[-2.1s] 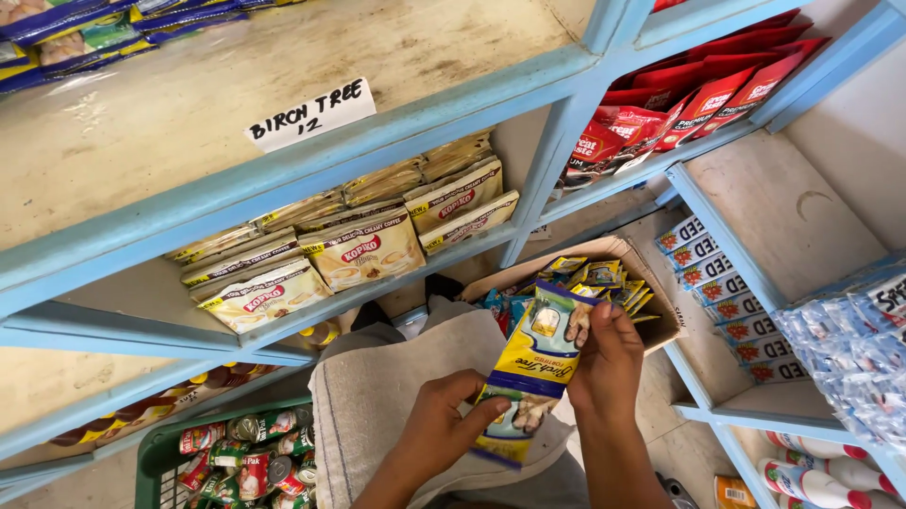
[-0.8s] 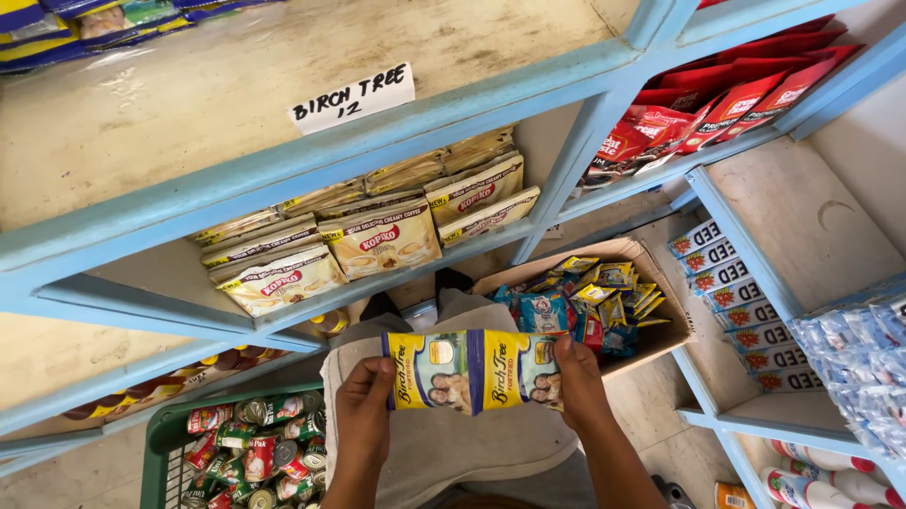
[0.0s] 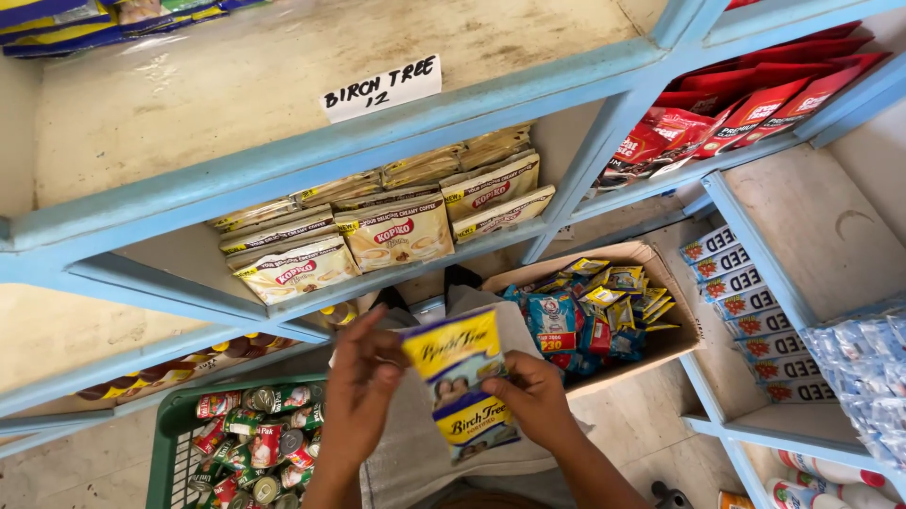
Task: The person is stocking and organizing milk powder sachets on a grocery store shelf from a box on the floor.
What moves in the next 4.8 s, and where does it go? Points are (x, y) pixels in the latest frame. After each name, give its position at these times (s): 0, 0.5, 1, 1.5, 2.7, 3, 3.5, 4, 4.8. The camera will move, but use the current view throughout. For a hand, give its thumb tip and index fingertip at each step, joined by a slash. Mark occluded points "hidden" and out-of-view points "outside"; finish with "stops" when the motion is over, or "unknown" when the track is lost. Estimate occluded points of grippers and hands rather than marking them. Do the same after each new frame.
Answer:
yellow and blue Birch Tree twin sachet: (462, 385) (456, 358) (466, 374) (459, 368) (134, 56) outside outside outside outside
left hand: (402, 361)/(385, 320) (430, 370)/(429, 349) (443, 373)/(438, 361) (453, 384)/(444, 372) (152, 140)/(63, 62) outside outside outside outside
right hand: (487, 384)/(486, 380) (488, 376)/(492, 352) (493, 369)/(499, 359) (469, 380)/(464, 374) (251, 162)/(281, 59) outside outside (132, 6)/outside outside

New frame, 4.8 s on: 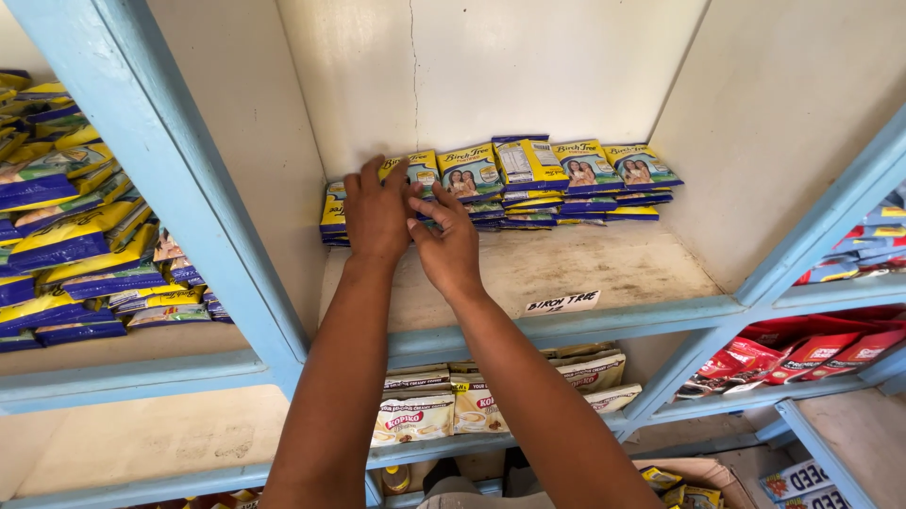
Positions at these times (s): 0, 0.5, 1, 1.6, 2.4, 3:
left hand: (411, 187)/(403, 161) (382, 146)/(384, 128) (595, 444)/(595, 449) outside/(618, 505) outside/(621, 499) outside/(635, 486)
right hand: (411, 224)/(411, 198) (480, 438)/(458, 424) outside outside outside outside

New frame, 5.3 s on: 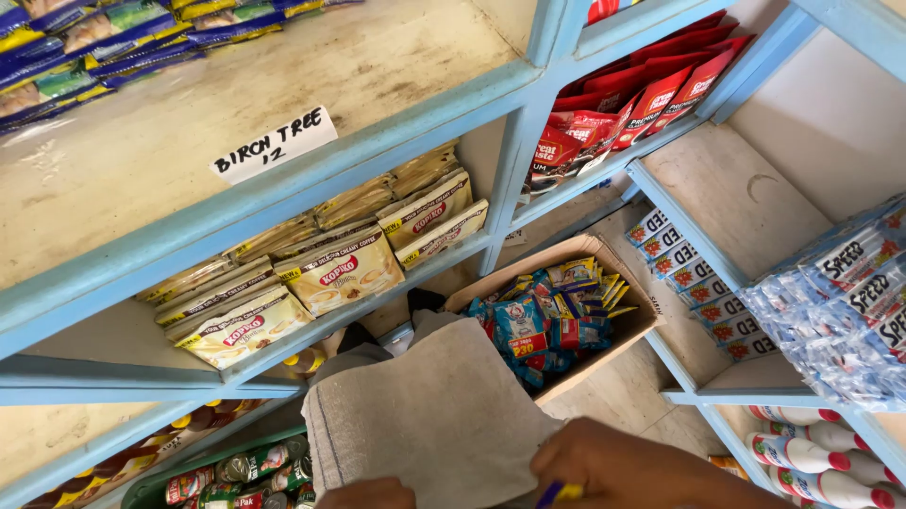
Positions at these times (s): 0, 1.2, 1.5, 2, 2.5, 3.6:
yellow and blue Birch Tree sachet strip: (558, 492) (514, 380) (485, 361) (499, 345) (554, 308) (496, 396)
yellow and blue Birch Tree twin sachet: hidden (444, 446) (444, 446) (444, 446) (454, 451) (427, 415)
left hand: outside (491, 471)/(500, 452) (435, 438)/(439, 420) (450, 429)/(424, 371) (459, 445)/(439, 371) (469, 467)/(482, 469)
right hand: (521, 503)/(527, 500) (571, 298)/(536, 295) (564, 289)/(529, 285) (592, 284)/(551, 272) (618, 286)/(582, 267) (562, 302)/(517, 300)

